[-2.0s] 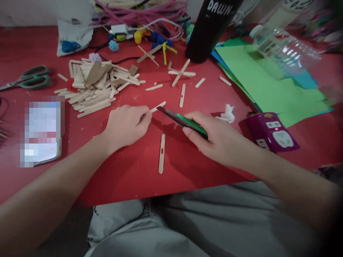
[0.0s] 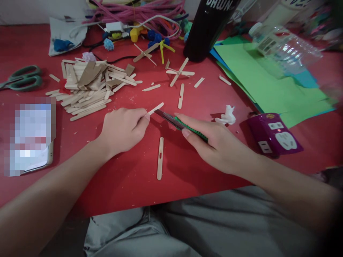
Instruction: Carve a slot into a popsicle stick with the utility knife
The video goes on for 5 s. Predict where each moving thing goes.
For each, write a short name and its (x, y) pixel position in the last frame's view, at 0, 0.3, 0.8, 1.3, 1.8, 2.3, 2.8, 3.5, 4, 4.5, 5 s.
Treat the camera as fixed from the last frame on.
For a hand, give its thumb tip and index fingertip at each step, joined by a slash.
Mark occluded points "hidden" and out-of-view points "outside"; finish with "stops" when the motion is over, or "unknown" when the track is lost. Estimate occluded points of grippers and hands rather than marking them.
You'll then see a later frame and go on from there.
green utility knife: (183, 126) (182, 125) (182, 123) (181, 123) (180, 125) (179, 125) (180, 125) (177, 126) (176, 126) stops

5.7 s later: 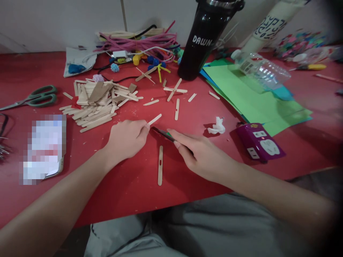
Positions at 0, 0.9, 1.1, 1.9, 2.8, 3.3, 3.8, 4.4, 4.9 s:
left hand: (147, 125)/(141, 136) (147, 125)/(140, 136) (148, 125)/(142, 136) (148, 126)/(142, 136) (147, 125)/(141, 137) (147, 126)/(141, 137) (147, 125)/(138, 135) (146, 117)/(136, 130) (147, 119)/(134, 130)

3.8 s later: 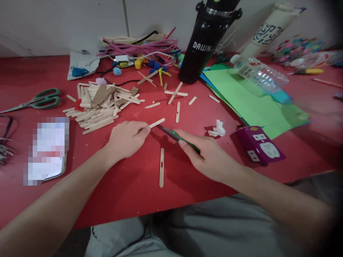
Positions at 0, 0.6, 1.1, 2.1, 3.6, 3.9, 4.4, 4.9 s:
green utility knife: (179, 138) (179, 137) (178, 139) (177, 143) (187, 130) (178, 136) stops
left hand: (149, 128)/(139, 137) (148, 119)/(138, 132) (149, 121)/(136, 132) (151, 122)/(139, 133) (148, 118)/(141, 130) (148, 118)/(143, 130) (149, 126)/(143, 135) (148, 126)/(142, 135)
right hand: (182, 143)/(170, 134) (182, 142)/(170, 133) (181, 145)/(169, 133) (184, 148)/(169, 135) (188, 136)/(178, 128) (179, 141)/(169, 138) (178, 139)/(168, 136) (178, 142)/(168, 124)

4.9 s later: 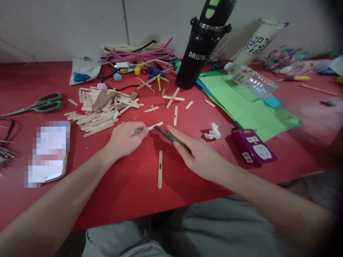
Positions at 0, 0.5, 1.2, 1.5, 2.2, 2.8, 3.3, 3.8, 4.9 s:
right hand: (176, 144)/(166, 128) (178, 146)/(164, 129) (178, 147)/(164, 130) (179, 147)/(164, 129) (179, 146)/(166, 129) (177, 147)/(163, 131) (176, 148)/(162, 131) stops

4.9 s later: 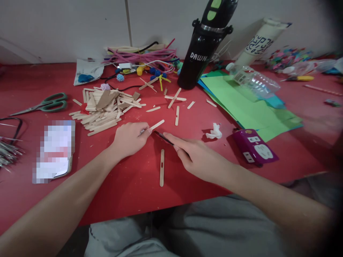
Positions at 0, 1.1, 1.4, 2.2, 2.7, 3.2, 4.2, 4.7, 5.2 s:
green utility knife: (173, 143) (174, 141) (175, 140) (175, 139) (173, 140) (178, 137) (178, 134) (179, 134) (181, 137)
wooden popsicle stick: (154, 126) (154, 125) (154, 125) (154, 124) (155, 124) (154, 124) (154, 123) (153, 111) (173, 123)
left hand: (150, 129)/(145, 138) (151, 126)/(143, 137) (150, 125)/(143, 137) (149, 122)/(140, 136) (149, 122)/(140, 135) (149, 121)/(139, 135) (149, 121)/(140, 135) (146, 116)/(145, 132) (165, 131)/(160, 146)
right hand: (179, 149)/(163, 133) (178, 146)/(165, 130) (179, 146)/(167, 129) (178, 146)/(168, 129) (177, 146)/(166, 130) (180, 143)/(170, 125) (179, 141)/(172, 124) (181, 139)/(178, 130) (173, 136)/(167, 137)

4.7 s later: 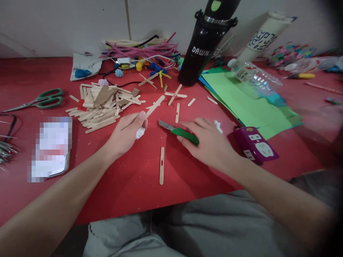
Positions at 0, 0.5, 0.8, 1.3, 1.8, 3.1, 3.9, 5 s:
wooden popsicle stick: (153, 108) (173, 121) (175, 121) (175, 124) (170, 118) (171, 130) (169, 134) (168, 134)
left hand: (145, 112)/(144, 130) (165, 128)/(159, 143) (169, 132)/(160, 146) (168, 132)/(158, 147) (162, 125)/(156, 142) (166, 130)/(153, 146) stops
right hand: (181, 136)/(178, 127) (173, 133)/(167, 134) (173, 132)/(170, 136) (174, 133)/(172, 139) (172, 138)/(170, 142) (172, 134)/(171, 128) (172, 136)/(170, 135) (172, 135)/(169, 134)

